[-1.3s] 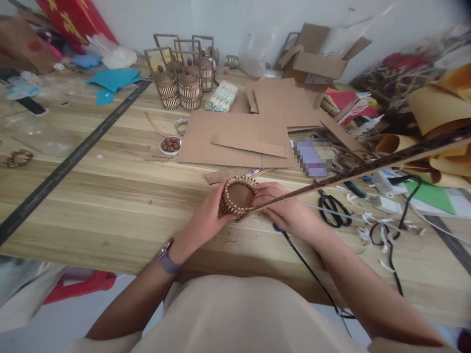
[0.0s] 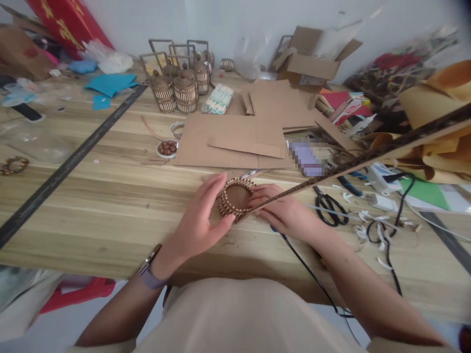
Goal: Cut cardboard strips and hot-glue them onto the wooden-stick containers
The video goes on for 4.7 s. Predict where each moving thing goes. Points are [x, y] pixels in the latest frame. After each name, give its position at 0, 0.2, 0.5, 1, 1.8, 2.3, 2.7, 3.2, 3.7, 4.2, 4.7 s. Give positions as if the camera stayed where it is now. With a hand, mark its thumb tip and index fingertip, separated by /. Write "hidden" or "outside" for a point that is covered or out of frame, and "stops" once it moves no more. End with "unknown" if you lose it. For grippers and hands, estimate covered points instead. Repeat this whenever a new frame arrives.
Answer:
long cardboard strip: [353, 165] [367, 150] [386, 114] [359, 74] [404, 57] [415, 45] [421, 47] [278, 117] [280, 112] [287, 135] [249, 181]
blue hot glue gun: [273, 227] [273, 227] [273, 227] [273, 227] [273, 227] [273, 227] [273, 227] [273, 227] [273, 227] [277, 197] [281, 192]
left hand: [230, 212]/[228, 175] [247, 211]/[260, 176] [268, 211]/[283, 194] [266, 209]/[283, 200] [261, 201]/[269, 191] [265, 198]/[275, 195] [265, 197]/[273, 192] [259, 197]/[268, 193] [261, 190]/[252, 208] [219, 184]/[205, 209] [209, 186]/[187, 208]
right hand: [256, 210]/[246, 209] [262, 206]/[247, 200] [275, 196]/[261, 193] [286, 196]/[256, 193] [267, 203]/[256, 197] [267, 205]/[259, 192] [262, 198]/[260, 202] [263, 185]/[262, 197] [257, 166]/[248, 174] [246, 202]/[233, 201] [284, 213]/[264, 208]

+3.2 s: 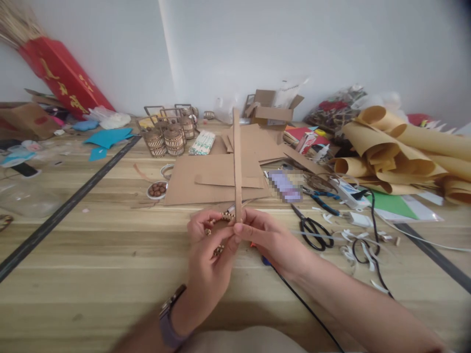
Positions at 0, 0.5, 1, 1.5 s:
long cardboard strip: [238, 167] [239, 163] [247, 179] [225, 219]
blue hot glue gun: [262, 255] [262, 255] [258, 229] [246, 228]
left hand: [234, 233]/[242, 228] [232, 227]/[231, 244] [196, 226]/[186, 251] [188, 228]/[170, 252]
right hand: [230, 224]/[236, 233] [234, 202]/[229, 209] [230, 237]/[220, 237] [250, 247]/[235, 244]

